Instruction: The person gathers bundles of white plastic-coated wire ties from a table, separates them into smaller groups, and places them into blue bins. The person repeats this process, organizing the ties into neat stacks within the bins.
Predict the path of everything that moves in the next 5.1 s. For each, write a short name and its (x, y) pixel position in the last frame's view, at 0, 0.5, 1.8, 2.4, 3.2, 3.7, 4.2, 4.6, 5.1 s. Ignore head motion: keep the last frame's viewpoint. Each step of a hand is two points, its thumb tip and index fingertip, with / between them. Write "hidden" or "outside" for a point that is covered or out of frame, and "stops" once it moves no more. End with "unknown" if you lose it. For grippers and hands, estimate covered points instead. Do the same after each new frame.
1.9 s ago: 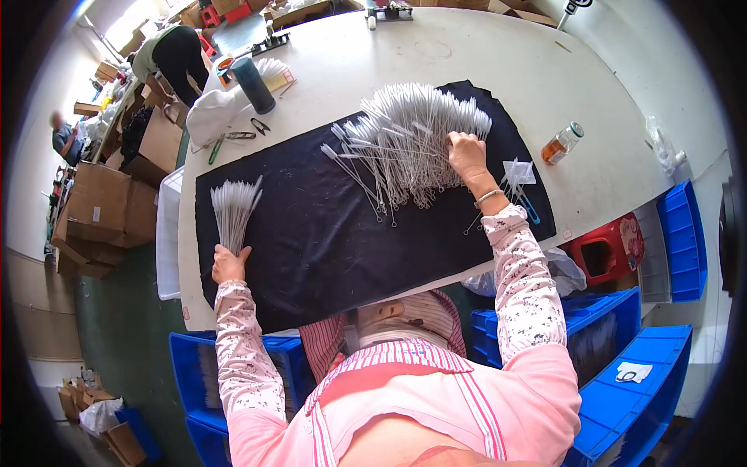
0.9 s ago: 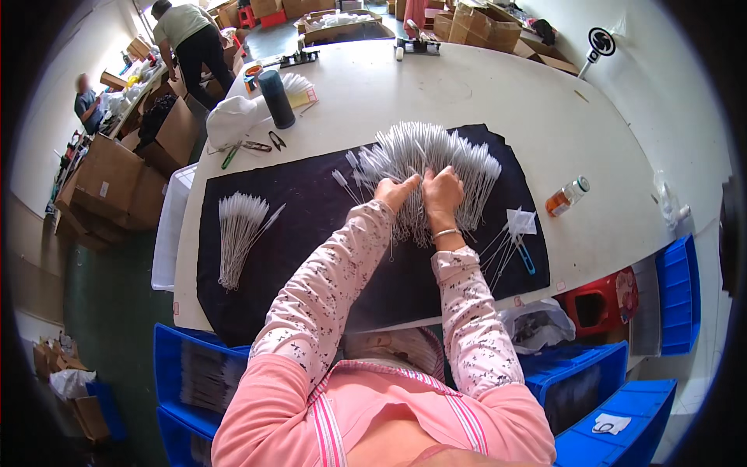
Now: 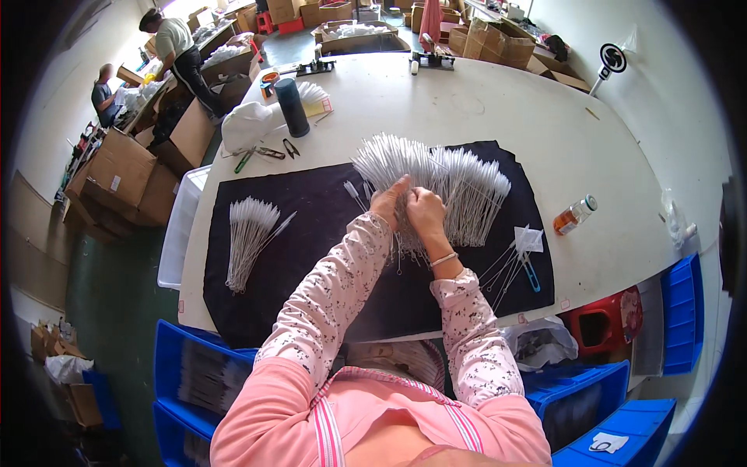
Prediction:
large bundle of white wire brushes: (400, 190) (391, 198) (367, 206) (339, 223) (313, 252) (230, 307) (178, 317) (190, 306) (218, 300)
single white wire brush: hidden hidden hidden hidden hidden hidden (331, 286) (328, 232) (328, 218)
left hand: (406, 179)/(405, 183) (395, 195)/(394, 194) (377, 201)/(356, 190) (349, 217)/(323, 204) (350, 248)/(341, 243) (280, 282)/(219, 262) (179, 302)/(145, 293) (205, 300)/(176, 274) (225, 316)/(211, 276)
right hand: (410, 192)/(414, 191) (407, 193)/(425, 180) (392, 210)/(392, 198) (356, 223)/(351, 218) (368, 224)/(362, 213) (365, 221)/(359, 212) (344, 287)/(350, 275) (366, 244)/(374, 245) (351, 244)/(354, 231)

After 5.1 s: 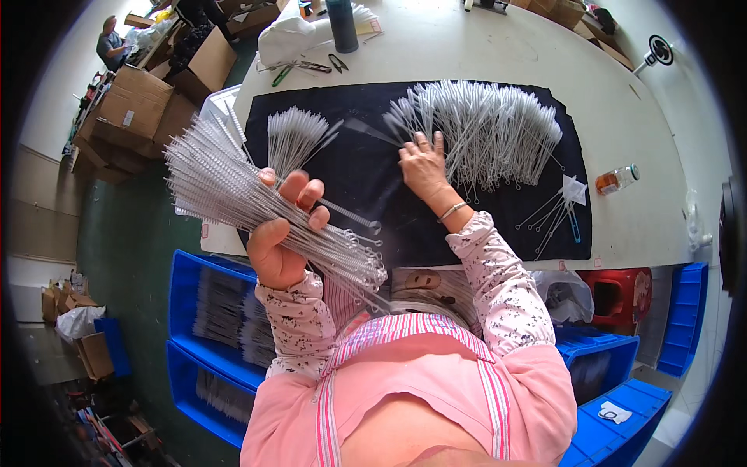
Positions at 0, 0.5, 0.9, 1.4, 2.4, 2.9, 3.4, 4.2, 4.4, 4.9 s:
large bundle of white wire brushes: (271, 210) (312, 187) (333, 190) (342, 211) (345, 204) (361, 195) (352, 212) (351, 200) (368, 206) (385, 183)
single white wire brush: (379, 135) (427, 185) stops
left hand: (284, 228)/(269, 178) (337, 179)/(322, 171) (362, 197)/(336, 181) (387, 224)/(394, 207) (363, 157)/(335, 127) (377, 146)/(355, 117) (352, 170)/(335, 144) (388, 210)/(377, 197) (413, 275)/(425, 268) (376, 252)/(377, 217)
right hand: (403, 164)/(407, 151) (350, 238)/(332, 198) (353, 245)/(354, 235) (385, 257)/(389, 246) (266, 181)/(260, 134) (304, 146)/(317, 142) (290, 197)/(311, 165) (395, 167)/(384, 187) (398, 187)/(363, 216) (370, 196)/(367, 183)

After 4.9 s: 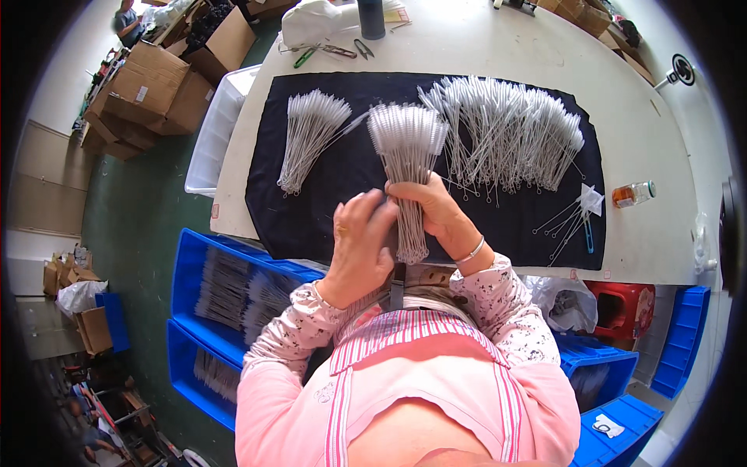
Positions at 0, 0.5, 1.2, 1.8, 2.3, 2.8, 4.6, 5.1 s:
large bundle of white wire brushes: (409, 175) (381, 171) (365, 174) (364, 178) (375, 173) (376, 174) (394, 170) (395, 173)
left hand: (393, 246)/(399, 211) (406, 239)/(405, 212) (394, 235)/(387, 207) (389, 234)/(379, 201) (396, 231)/(380, 205) (398, 231)/(381, 204) (411, 233)/(384, 217) (414, 233)/(386, 219)
right hand: (392, 188)/(389, 174) (389, 175)/(380, 166) (384, 158)/(379, 164) (378, 165)/(377, 168) (386, 173)/(381, 168) (398, 172)/(395, 170) (421, 171)/(403, 167) (432, 173)/(410, 169)

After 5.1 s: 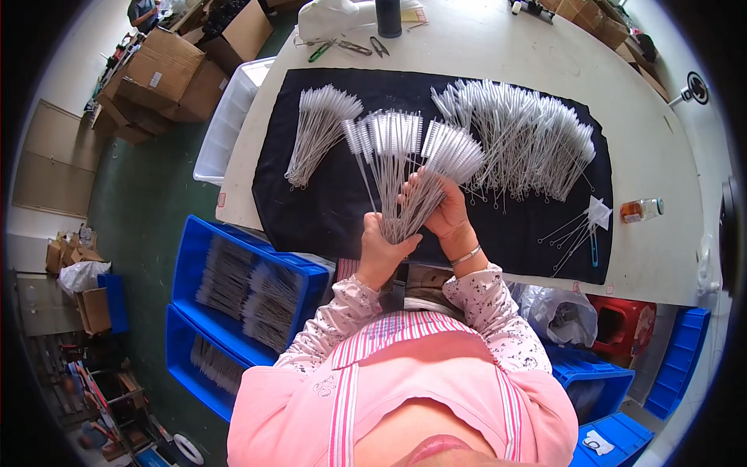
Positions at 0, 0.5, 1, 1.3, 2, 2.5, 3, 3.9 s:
large bundle of white wire brushes: (404, 173) (410, 182) (415, 181) (393, 172) (375, 172) (373, 174) (388, 181) (395, 190)
left hand: (419, 235)/(391, 218) (416, 251)/(416, 237) (417, 256)/(415, 240) (414, 229)/(402, 212) (401, 237)/(395, 204) (396, 235)/(389, 203) (399, 242)/(403, 223) (399, 248)/(409, 239)
right hand: (440, 175)/(419, 169) (437, 180)/(392, 177) (395, 190)/(401, 179) (374, 193)/(394, 164) (409, 168)/(400, 180) (405, 168)/(399, 176) (400, 176)/(395, 180) (410, 189)/(379, 191)

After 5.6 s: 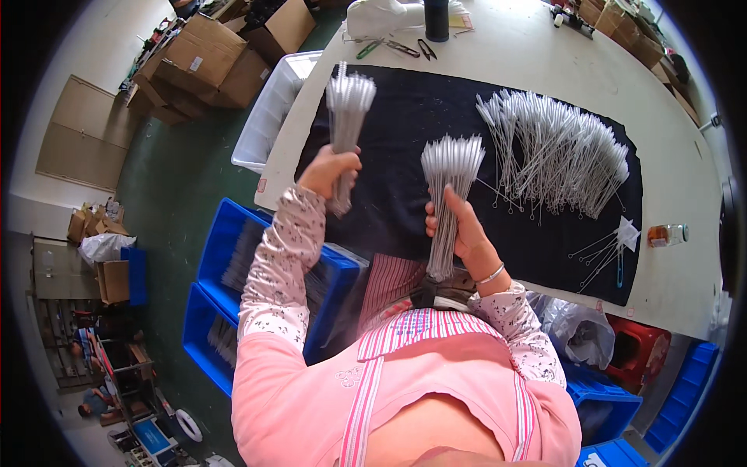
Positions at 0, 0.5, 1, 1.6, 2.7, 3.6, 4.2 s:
small bundle of white wire brushes: (345, 138) (399, 180) (379, 182) (355, 175) (291, 230) (295, 268) (303, 263)
large bundle of white wire brushes: (448, 198) (428, 177) (399, 163) (358, 171) (289, 226) (310, 264) (321, 262)
left hand: (358, 163)/(357, 153) (437, 210)/(434, 175) (437, 184)/(437, 164) (346, 141)/(364, 127) (318, 226)/(338, 217) (324, 266)/(319, 272) (331, 267)/(323, 275)
right hand: (449, 189)/(432, 194) (441, 158)/(423, 163) (408, 199)/(419, 164) (324, 133)/(341, 134) (322, 310)/(338, 283) (392, 269)/(386, 254) (397, 275)/(388, 260)

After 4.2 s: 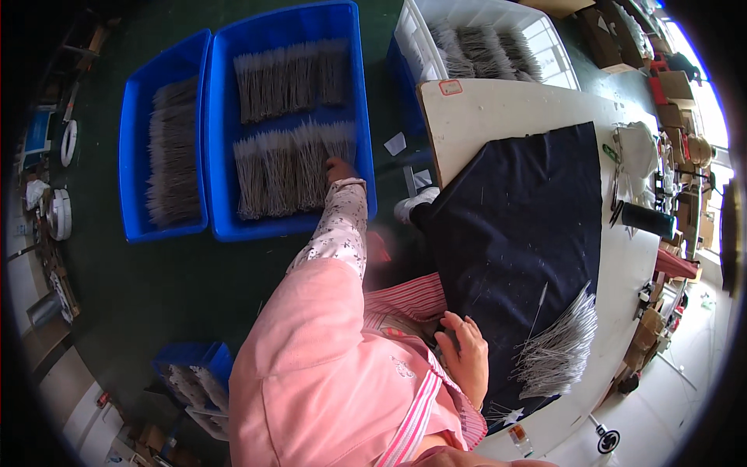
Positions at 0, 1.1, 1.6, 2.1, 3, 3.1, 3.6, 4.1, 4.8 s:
slim bundle of white wire brushes: hidden (565, 328) (565, 328) (557, 331) (558, 320) (559, 316) (558, 322) (569, 306) (574, 317)
left hand: (340, 166)/(326, 162) (311, 97)/(303, 92) (526, 302)/(523, 298) (560, 318)/(541, 285) (559, 317)/(553, 320) (559, 307)/(554, 311) (566, 312)/(563, 310) (583, 297)/(573, 298) (556, 322)/(563, 299)
right hand: (442, 334)/(450, 314) (447, 331)/(458, 328) (514, 331)/(516, 334) (547, 345)/(552, 356) (558, 326)/(552, 327) (558, 324)/(554, 323) (554, 331)/(558, 326) (560, 331)/(548, 323) (532, 323)/(535, 321)

